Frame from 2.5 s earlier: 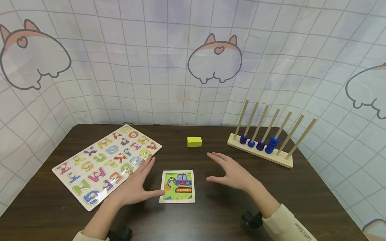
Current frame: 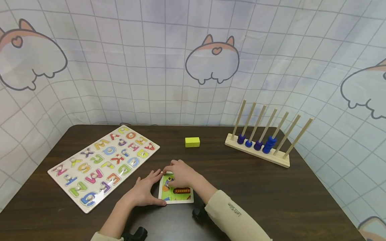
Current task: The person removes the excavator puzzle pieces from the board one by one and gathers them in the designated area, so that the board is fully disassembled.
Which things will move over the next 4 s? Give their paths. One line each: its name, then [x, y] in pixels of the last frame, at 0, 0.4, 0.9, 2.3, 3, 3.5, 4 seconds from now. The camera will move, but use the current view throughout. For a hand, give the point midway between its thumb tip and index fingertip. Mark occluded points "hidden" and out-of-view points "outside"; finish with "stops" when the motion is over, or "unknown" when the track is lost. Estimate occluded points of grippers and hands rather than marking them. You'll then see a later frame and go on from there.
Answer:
green corner jigsaw piece with excavator arm joint: [168, 178] [168, 178] [168, 178] [168, 178] [168, 178] [169, 177] [177, 175]
right hand: [166, 176] [168, 177] [168, 178] [167, 176] [167, 176] [167, 175] [176, 173]

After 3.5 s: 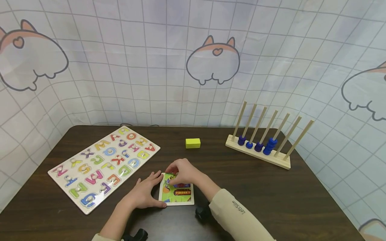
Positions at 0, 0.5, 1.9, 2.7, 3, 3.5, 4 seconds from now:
green corner jigsaw piece with excavator arm joint: [169, 178] [177, 176] [206, 172] stops
right hand: [168, 176] [177, 174] [205, 169] [207, 169] [206, 168] [198, 168] [189, 172]

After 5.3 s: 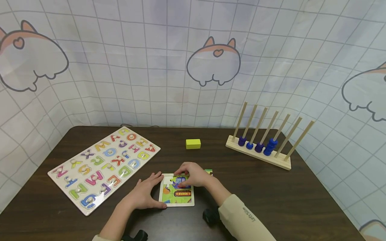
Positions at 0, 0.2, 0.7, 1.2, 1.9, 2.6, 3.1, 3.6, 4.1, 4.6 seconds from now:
right hand: [176, 178] [175, 179] [175, 180] [175, 180] [174, 179] [177, 177] [177, 178] [177, 178] [178, 177] [183, 175]

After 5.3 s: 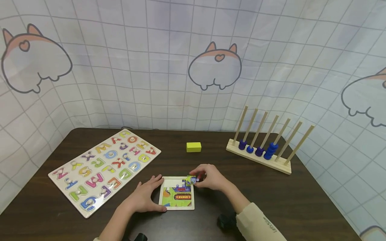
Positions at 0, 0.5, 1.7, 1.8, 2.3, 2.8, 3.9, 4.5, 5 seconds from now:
green and blue jigsaw piece with cab front: [192, 179] [202, 177] [224, 176] stops
right hand: [192, 177] [201, 175] [224, 173] [224, 173] [224, 174] [224, 174] [220, 172] [207, 176] [197, 177]

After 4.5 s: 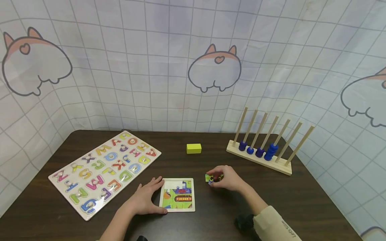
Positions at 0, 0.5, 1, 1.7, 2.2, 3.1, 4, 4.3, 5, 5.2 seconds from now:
green corner jigsaw piece with cab rear: [187, 185] [187, 185] [187, 185] [187, 185] [187, 185] [188, 184] [189, 183] [193, 181] [205, 178] [207, 178]
right hand: [208, 177] [197, 178] [189, 180] [185, 184] [185, 187] [186, 184] [190, 179] [193, 178] [205, 175] [207, 175]

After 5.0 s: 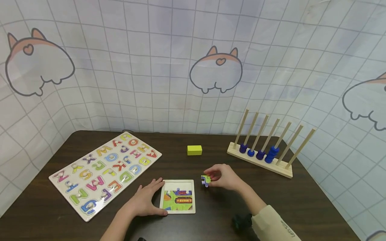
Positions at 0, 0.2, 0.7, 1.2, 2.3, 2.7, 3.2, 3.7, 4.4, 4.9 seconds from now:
green corner jigsaw piece with cab rear: [206, 180] [207, 180] [218, 180] [230, 179] [243, 180] stops
right hand: [205, 177] [207, 176] [218, 176] [230, 176] [241, 176] [241, 177] [240, 176] [230, 175] [213, 178] [199, 180]

